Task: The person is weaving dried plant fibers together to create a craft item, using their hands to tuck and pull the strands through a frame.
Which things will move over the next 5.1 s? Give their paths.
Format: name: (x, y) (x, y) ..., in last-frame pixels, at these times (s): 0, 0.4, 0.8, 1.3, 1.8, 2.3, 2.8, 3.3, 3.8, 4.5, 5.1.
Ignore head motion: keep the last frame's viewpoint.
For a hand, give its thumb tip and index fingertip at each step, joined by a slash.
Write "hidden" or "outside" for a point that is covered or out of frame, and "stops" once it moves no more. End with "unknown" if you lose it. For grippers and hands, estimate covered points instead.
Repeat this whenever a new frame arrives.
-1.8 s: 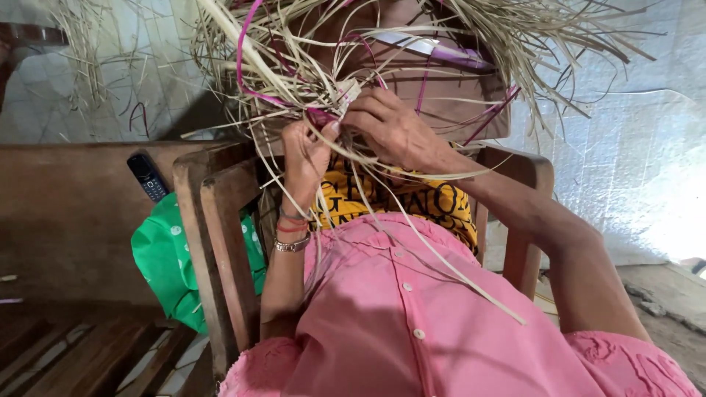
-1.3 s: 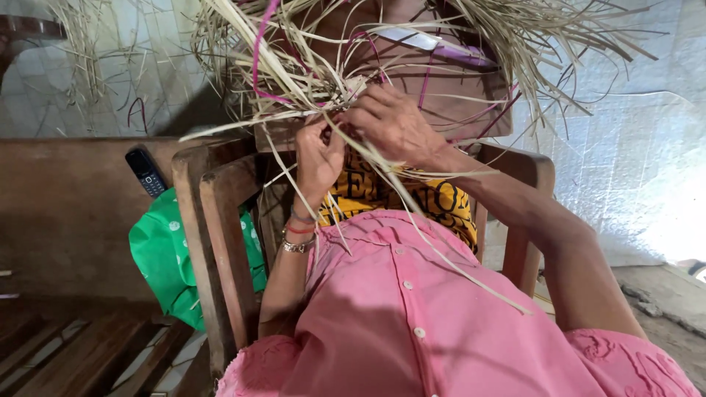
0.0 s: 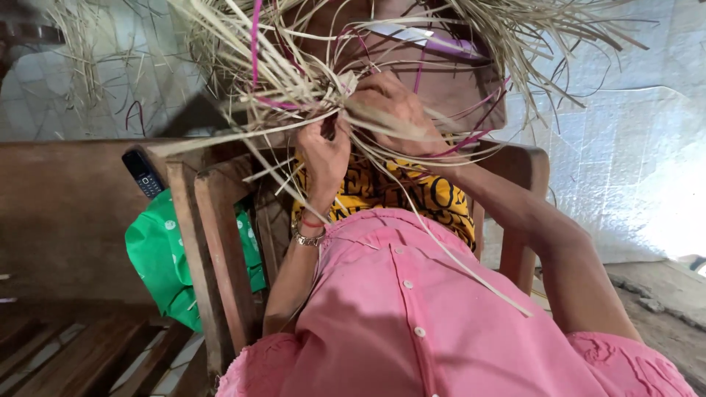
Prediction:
small woven straw craft with loose beige and magenta strands: (334, 92) (335, 91) (339, 92) (339, 92) (337, 89) (338, 86) (336, 86) (342, 92) (354, 96) (343, 98) (339, 96)
left hand: (342, 116)/(346, 120) (339, 118)/(343, 119) (339, 121)/(346, 116) (335, 115)/(337, 103) (337, 117)/(335, 104) (347, 108)/(344, 105) (344, 108)/(344, 102) (349, 117)/(352, 129) (359, 118)/(361, 120) (339, 115)/(349, 108) (340, 121)/(337, 120)
right hand: (361, 118)/(351, 104) (354, 112)/(350, 103) (354, 116)/(358, 111) (428, 150)/(431, 166) (351, 114)/(347, 110) (360, 86)/(362, 94) (354, 102)/(356, 95) (356, 122)/(361, 118) (373, 273)/(372, 272) (373, 109)/(361, 104) (349, 115)/(350, 107)

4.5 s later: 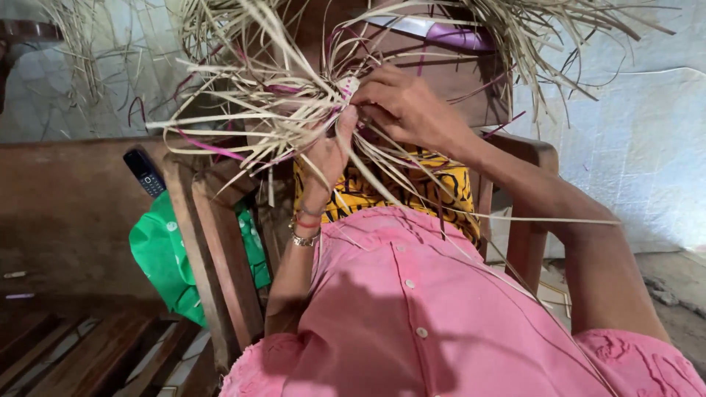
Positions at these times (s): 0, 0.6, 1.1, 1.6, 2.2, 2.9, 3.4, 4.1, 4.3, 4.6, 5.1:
small woven straw craft with loose beige and magenta strands: (339, 95) (334, 93) (333, 96) (339, 98) (356, 102) (357, 98) (352, 90) (354, 97) stops
left hand: (335, 112)/(346, 104) (336, 119)/(334, 117) (342, 132)/(332, 152) (343, 121)/(333, 117) (335, 135)/(339, 122) (317, 134)/(350, 122) (354, 129)/(356, 124) (343, 118)/(353, 109) (331, 120)/(331, 99) (336, 140)/(358, 131) (359, 142)/(358, 121)
right hand: (370, 107)/(356, 102) (344, 115)/(345, 106) (339, 122)/(342, 107) (356, 114)/(353, 110) (354, 168)/(349, 173) (381, 122)/(369, 114) (361, 122)/(356, 109) (374, 115)/(372, 105) (369, 116)/(370, 120) (388, 134)/(369, 131) (369, 128)/(372, 118)

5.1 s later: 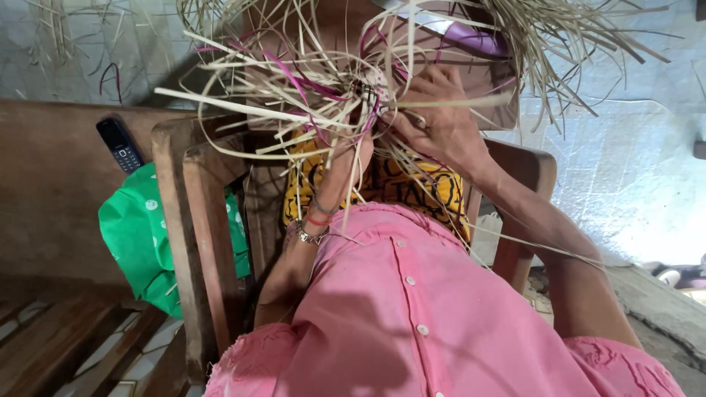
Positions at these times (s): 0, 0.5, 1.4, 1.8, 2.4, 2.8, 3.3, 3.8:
small woven straw craft with loose beige and magenta strands: (366, 87) (366, 86) (367, 84) (373, 84) (384, 82) (376, 83) stops
left hand: (362, 135)/(364, 113) (359, 131)/(361, 123) (355, 125)/(353, 109) (366, 130)/(360, 111) (403, 125)/(392, 116) (383, 109)/(399, 111) (374, 113)/(370, 98) (378, 113)/(389, 111)
right hand: (388, 117)/(390, 107) (385, 118)/(391, 110) (394, 116)/(411, 117) (394, 122)/(406, 121) (398, 118)/(392, 117) (482, 90)/(442, 103) (398, 92)/(401, 87) (405, 116)/(396, 105)

